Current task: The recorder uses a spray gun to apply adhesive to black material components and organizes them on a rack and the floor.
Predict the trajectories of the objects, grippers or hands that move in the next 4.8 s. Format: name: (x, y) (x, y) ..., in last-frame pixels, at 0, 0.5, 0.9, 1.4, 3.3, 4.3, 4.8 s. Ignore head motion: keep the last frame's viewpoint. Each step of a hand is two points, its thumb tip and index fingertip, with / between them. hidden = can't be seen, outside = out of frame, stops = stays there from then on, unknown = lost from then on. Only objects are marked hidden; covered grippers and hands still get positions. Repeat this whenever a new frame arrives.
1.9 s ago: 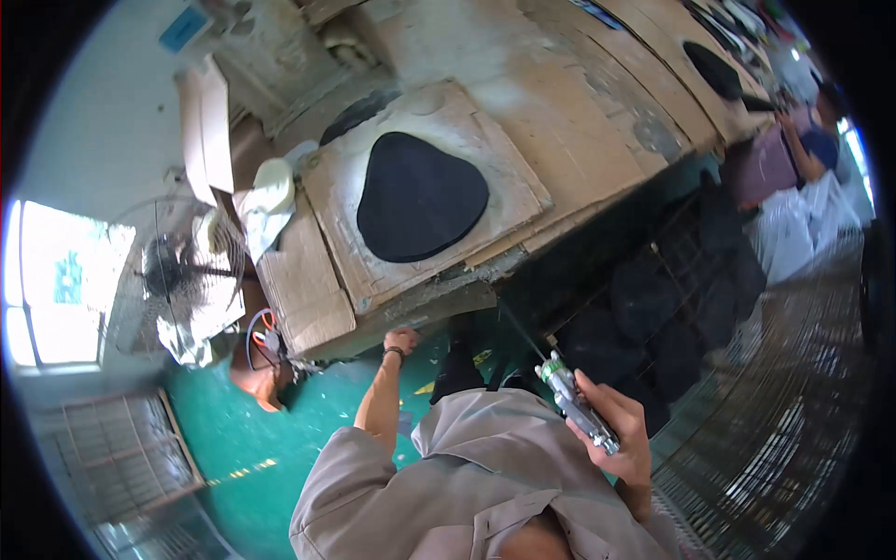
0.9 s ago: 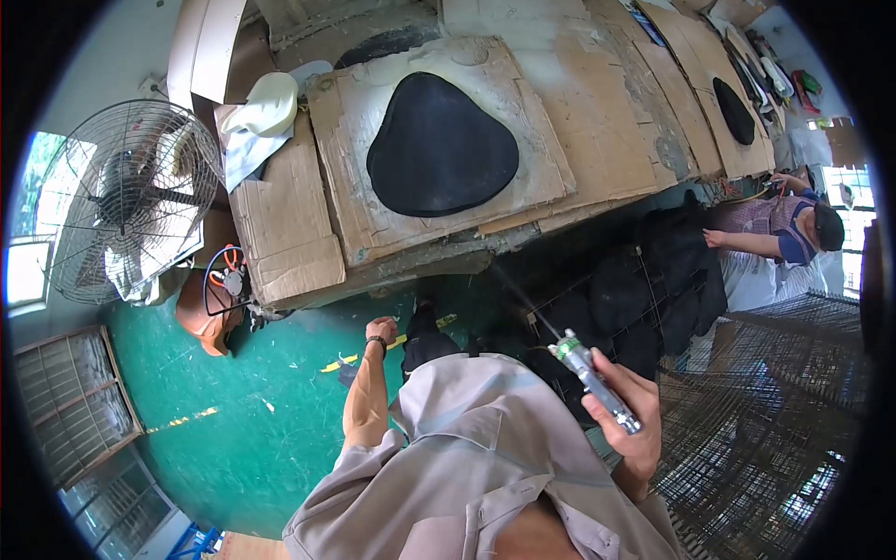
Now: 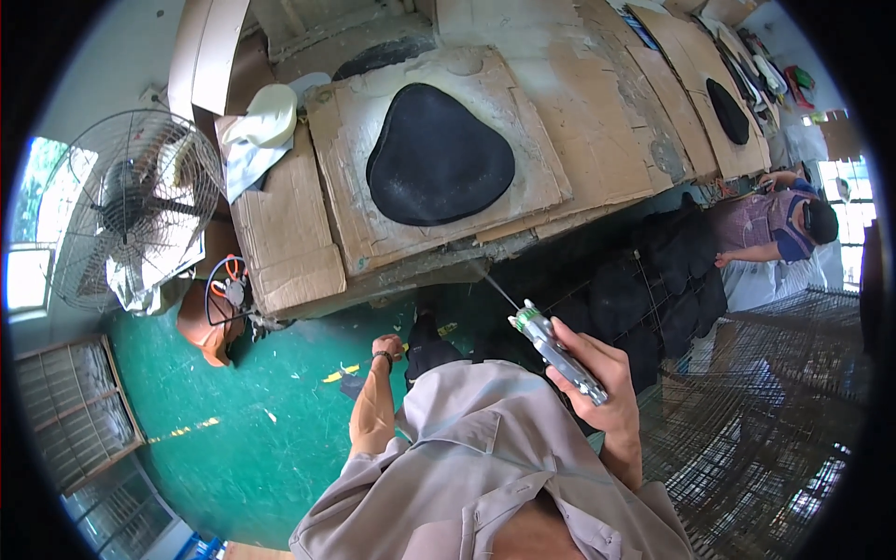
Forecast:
metal spray gun: (556, 350) (596, 342) (610, 361) (615, 397) (607, 449) (592, 428) (578, 382)
black triangular fabric piece: (437, 158) (437, 158) (437, 158) (440, 161) (632, 350) (582, 402) (582, 402)
left hand: (397, 338)/(398, 333) (397, 330)/(398, 326) (398, 303)/(397, 297) (395, 203)/(391, 200) (648, 349)/(650, 348) (443, 309)/(445, 301) (384, 346)/(385, 342)
right hand: (555, 369)/(559, 318) (595, 358)/(604, 308) (602, 374)/(619, 334) (607, 411)/(627, 371) (591, 463)/(622, 442) (590, 451)/(608, 404) (570, 395)/(588, 349)

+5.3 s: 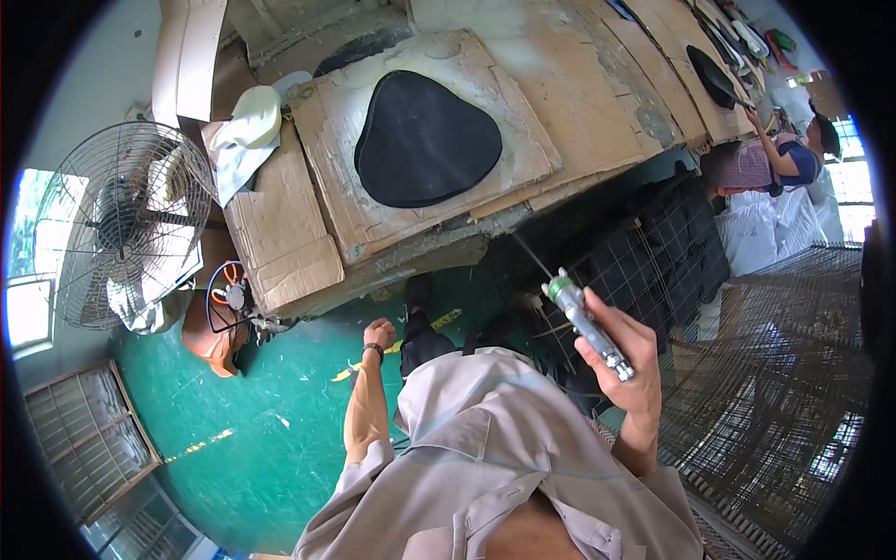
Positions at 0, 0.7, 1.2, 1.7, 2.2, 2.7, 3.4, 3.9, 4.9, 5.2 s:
metal spray gun: (587, 325) (560, 326) (596, 301) (616, 337) (602, 348) (605, 377) (622, 394) (611, 395) (603, 290) (631, 310)
black triangular fabric piece: (424, 141) (424, 141) (424, 141) (424, 141) (438, 137) (511, 108) (685, 295) (660, 349) stops
left hand: (389, 321)/(388, 316) (395, 324)/(394, 320) (391, 329)/(390, 325) (396, 254)/(394, 246) (388, 188)/(378, 178) (469, 109)/(457, 99) (700, 271)/(704, 271) (581, 292)/(577, 293) (402, 331)/(403, 332) (394, 310)/(394, 306)
right hand: (583, 341)/(591, 288) (560, 345)/(564, 288) (590, 314)/(601, 264) (619, 348)/(627, 297) (597, 365)/(609, 318) (593, 391)/(617, 354) (609, 413)/(633, 389) (601, 412)/(621, 389) (603, 310)/(608, 257) (626, 324)/(634, 277)

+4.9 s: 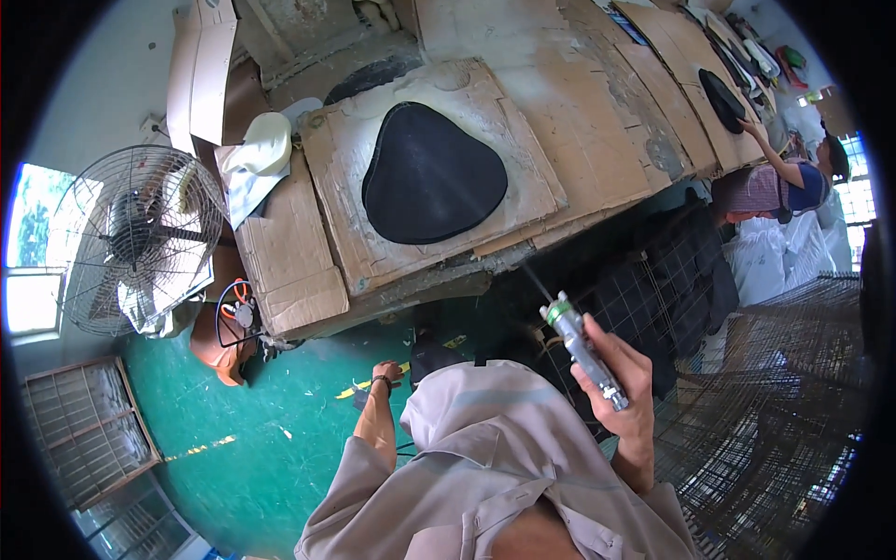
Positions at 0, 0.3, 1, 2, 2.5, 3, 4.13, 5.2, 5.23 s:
metal spray gun: (582, 350) (611, 368) (589, 335) (594, 385) (611, 413) (608, 429) (606, 403) (548, 362) (548, 354)
black triangular fabric piece: (431, 176) (431, 176) (431, 176) (429, 178) (464, 159) (651, 285) (576, 347) stops
left hand: (400, 359)/(401, 359) (393, 338)/(393, 334) (396, 349)/(395, 343) (384, 223)/(377, 216) (433, 151)/(430, 151) (640, 266)/(654, 261) (435, 318)/(438, 314) (399, 336)/(403, 332) (399, 336)/(402, 333)
right hand: (582, 368)/(590, 319) (605, 381)/(616, 336) (581, 347)/(593, 299) (589, 403)/(601, 354) (602, 425)/(622, 390) (595, 450)/(624, 414) (603, 421)/(619, 372) (550, 384)/(551, 335) (549, 374)/(553, 324)

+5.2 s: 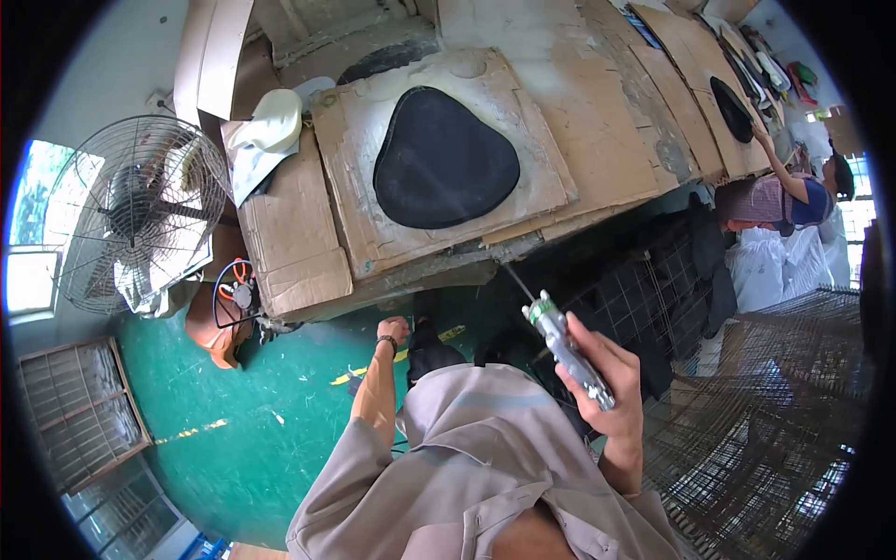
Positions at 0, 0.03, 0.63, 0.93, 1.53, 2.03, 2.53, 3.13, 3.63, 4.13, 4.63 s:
metal spray gun: (567, 350) (568, 342) (625, 372) (613, 382) (614, 373) (620, 407) (619, 428) (609, 434) (638, 429) (601, 374) (601, 364)
black triangular fabric piece: (442, 161) (442, 161) (442, 161) (442, 161) (448, 162) (496, 145) (680, 266) (627, 300) hidden hidden hidden
left hand: (401, 322)/(405, 319) (401, 323)/(404, 320) (406, 335)/(405, 331) (400, 275)/(395, 267) (402, 204)/(395, 195) (478, 150)/(461, 106) (690, 244)/(697, 217) (581, 302)/(570, 282) (433, 328)/(437, 329) (409, 345)/(409, 343) (402, 323)/(402, 321)
right hand: (568, 373)/(572, 322) (568, 363)/(575, 312) (617, 387)/(630, 342) (609, 393)/(622, 348) (599, 389)/(622, 340) (611, 424)/(640, 383) (605, 440)/(634, 419) (595, 439)/(621, 421) (633, 455)/(652, 404) (597, 387)/(606, 342) (593, 378)/(604, 330)

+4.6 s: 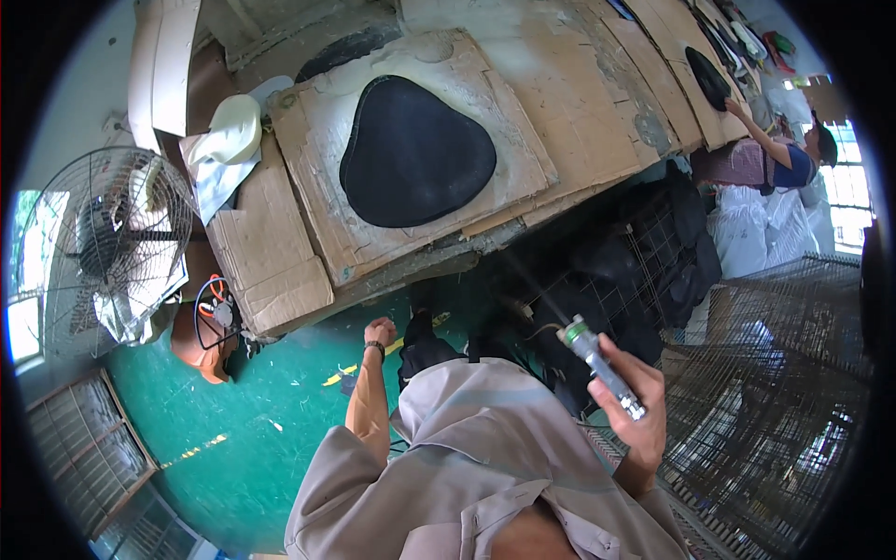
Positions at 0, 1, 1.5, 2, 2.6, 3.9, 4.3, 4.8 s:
metal spray gun: (602, 368) (605, 365) (610, 363) (607, 384) (583, 406) (500, 417) (516, 413) (506, 414)
black triangular fabric piece: (414, 154) (414, 154) (414, 154) (432, 155) (526, 109) (703, 295) (709, 321) (740, 349)
left hand: (389, 320)/(389, 317) (402, 335)/(401, 332) (389, 254)/(385, 245) (381, 196)/(377, 189) (483, 80)/(492, 64) (676, 253)/(683, 223) (678, 272)/(688, 243) (703, 314)/(714, 285)
right hand: (594, 383)/(604, 335) (603, 377)/(610, 329) (604, 381)/(616, 337) (593, 399)/(617, 356) (572, 430)/(602, 393) (493, 416)/(500, 414) (509, 416)/(519, 413) (498, 416)/(506, 414)

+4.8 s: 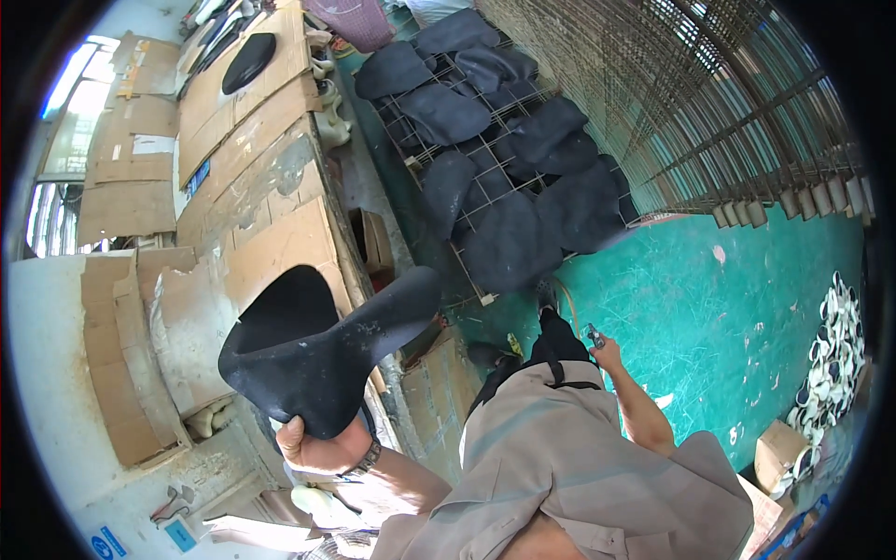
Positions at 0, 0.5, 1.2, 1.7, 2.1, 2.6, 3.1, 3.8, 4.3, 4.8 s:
metal spray gun: (595, 336) (590, 331) (601, 338) (609, 322) (543, 338) (418, 479) (356, 489) (379, 468) (359, 485) (357, 469)
black triangular fabric piece: (311, 353) (322, 350) (576, 173) (553, 180) (542, 219) (542, 219) hidden hidden hidden hidden
left hand: (294, 424)/(278, 381) (285, 428)/(271, 381) (467, 260)/(470, 218) (504, 249)/(498, 254) (465, 367)/(460, 362) (494, 428)/(492, 425) (496, 422)/(494, 418) (504, 427)/(504, 423) (479, 426)/(477, 423) (495, 426)/(492, 423)
right hand: (591, 349)/(597, 333) (588, 344)/(593, 328) (598, 348)/(604, 333) (607, 333)/(614, 313) (550, 359)/(533, 318) (438, 481)/(387, 470) (373, 488)/(330, 481) (395, 475)/(358, 459) (372, 489)/(339, 476) (373, 468)/(329, 461)

